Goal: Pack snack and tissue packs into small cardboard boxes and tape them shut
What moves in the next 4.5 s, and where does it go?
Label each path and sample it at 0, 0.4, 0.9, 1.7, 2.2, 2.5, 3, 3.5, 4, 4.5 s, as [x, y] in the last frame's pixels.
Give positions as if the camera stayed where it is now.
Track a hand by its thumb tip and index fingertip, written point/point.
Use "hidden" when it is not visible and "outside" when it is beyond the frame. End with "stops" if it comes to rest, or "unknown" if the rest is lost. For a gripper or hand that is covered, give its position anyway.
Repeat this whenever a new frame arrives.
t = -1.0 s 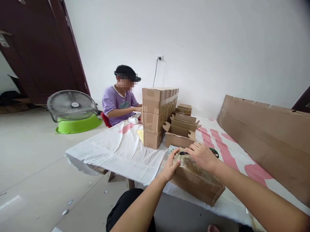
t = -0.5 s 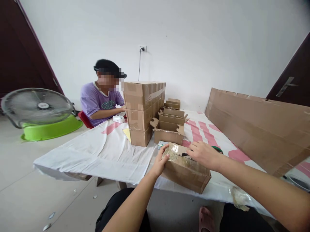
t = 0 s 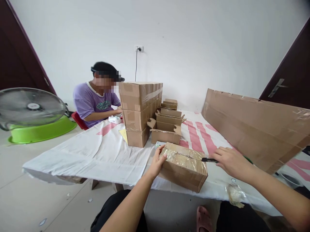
small taped cardboard box: [183, 168] [184, 167] [185, 167] [185, 168] [185, 169] [184, 169] [184, 169] [186, 169] [189, 171] [192, 172]
green and black utility knife: [224, 160] [225, 170] [215, 171] stops
left hand: [166, 154]/[165, 146] [167, 154]/[168, 148] [167, 154]/[169, 148] [168, 155]/[169, 149] [169, 157]/[169, 153] [169, 157]/[169, 155] [168, 156]/[169, 155] [168, 156]/[170, 153] [171, 158]/[173, 156] [173, 158]/[174, 158]
right hand: [218, 161]/[210, 159] [222, 171]/[214, 167] [197, 145]/[192, 143] [183, 148]/[179, 148] [186, 149]/[179, 151] [181, 152]/[175, 155] [182, 155]/[178, 158] [183, 153]/[181, 156] [188, 155]/[187, 160] [193, 157]/[191, 159]

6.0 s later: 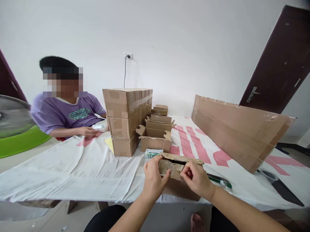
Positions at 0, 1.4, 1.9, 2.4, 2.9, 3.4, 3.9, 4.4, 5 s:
green and black utility knife: [218, 180] [214, 164] [196, 171] [194, 172] [194, 171] [202, 166] [229, 184] [222, 181] [214, 174]
left hand: [166, 169]/[164, 160] [172, 162]/[179, 154] [171, 160]/[175, 162] [168, 161]/[173, 162] [167, 160]/[171, 161] [172, 161]/[173, 161] [188, 181]/[187, 176] [178, 172]/[182, 163] [179, 195]/[177, 191]
right hand: [184, 172]/[186, 174] [211, 164]/[208, 158] [197, 173]/[191, 166] [198, 174]/[189, 167] [197, 174]/[189, 166] [193, 170]/[195, 163] [214, 177]/[214, 178] [223, 189]/[223, 181] [209, 174]/[213, 174]

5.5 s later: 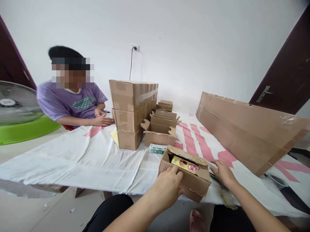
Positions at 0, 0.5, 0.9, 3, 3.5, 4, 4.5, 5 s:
small taped cardboard box: [185, 174] [182, 174] [185, 172] [173, 155] [173, 155] [167, 151] stops
yellow snack box: [185, 166] [185, 166] [183, 166] [193, 176] [181, 181] [173, 173] stops
left hand: [182, 191]/[181, 182] [167, 160]/[166, 150] [169, 179]/[169, 145] [184, 188]/[179, 171] [167, 192]/[165, 173] [160, 166]/[156, 151] [153, 155]/[153, 145] [151, 158]/[147, 146]
right hand: [211, 166]/[210, 162] [187, 168]/[180, 168] [195, 174]/[191, 168] [191, 184]/[191, 175] [179, 185]/[183, 169] [179, 181]/[181, 171] [177, 183]/[180, 174] [177, 183]/[180, 174]

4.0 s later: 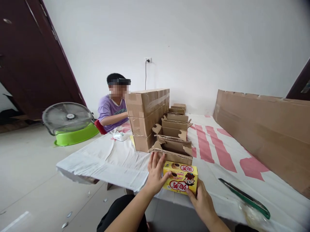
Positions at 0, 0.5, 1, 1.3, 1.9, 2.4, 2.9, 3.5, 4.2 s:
small taped cardboard box: [172, 155] [173, 155] [172, 154] [173, 154] [173, 154] [173, 154] [169, 152] [169, 152] [166, 150]
yellow snack box: [180, 179] [180, 179] [179, 179] [180, 179] [180, 180] [180, 179] [175, 175] [170, 173] [166, 169]
left hand: [169, 170]/[165, 154] [163, 158]/[162, 149] [160, 161]/[157, 149] [160, 161]/[154, 149] [158, 160]/[151, 149] [157, 159]/[153, 151] [157, 169]/[152, 159] [174, 179]/[178, 169] [167, 171]/[172, 161]
right hand: [189, 187]/[193, 177] [188, 189]/[191, 180] [188, 190]/[191, 180] [188, 190]/[191, 180] [187, 189]/[191, 180] [187, 189]/[191, 182] [183, 182]/[188, 173] [181, 185]/[185, 173] [182, 187]/[183, 179]

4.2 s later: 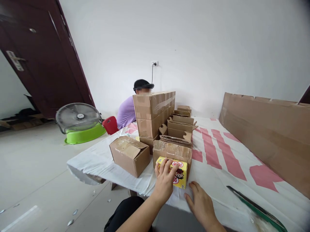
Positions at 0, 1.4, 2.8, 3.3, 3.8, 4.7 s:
small taped cardboard box: [173, 153] [177, 137] [177, 134] stops
green and black utility knife: [257, 208] [257, 208] [257, 208] [257, 208] [257, 208] [195, 161]
yellow snack box: [172, 173] [177, 149] stops
small taped cardboard box: [130, 155] [130, 155] [158, 170] [197, 184] [190, 181] [194, 182]
left hand: [172, 174]/[178, 165] [176, 151]/[173, 141] [146, 158]/[142, 157] [178, 164]/[177, 164] [170, 163]/[171, 159] [173, 163]/[174, 157]
right hand: [188, 193]/[189, 184] [189, 193]/[188, 186] [193, 186]/[191, 183] [225, 175]/[218, 170] unknown

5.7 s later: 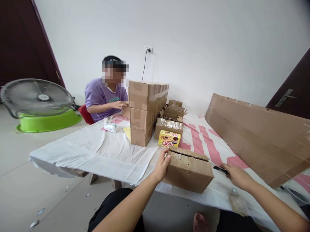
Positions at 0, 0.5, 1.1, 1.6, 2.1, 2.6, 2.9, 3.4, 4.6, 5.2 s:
green and black utility knife: [226, 171] [218, 176] [226, 180] stops
left hand: [170, 156]/[170, 150] [157, 147]/[160, 151] [167, 156]/[170, 149] [169, 158]/[171, 156] [169, 156]/[171, 154] [170, 155]/[171, 152] [169, 154]/[171, 152] [169, 154]/[171, 152] [168, 155]/[171, 151] [166, 149]/[167, 150]
right hand: [228, 174]/[219, 168] [215, 173]/[212, 169] [205, 168]/[201, 165] [198, 157]/[196, 155] [180, 159]/[178, 158] [180, 156]/[176, 156] [179, 155]/[176, 156] [180, 156]/[178, 157] [210, 155]/[212, 159] [238, 195]/[232, 186]

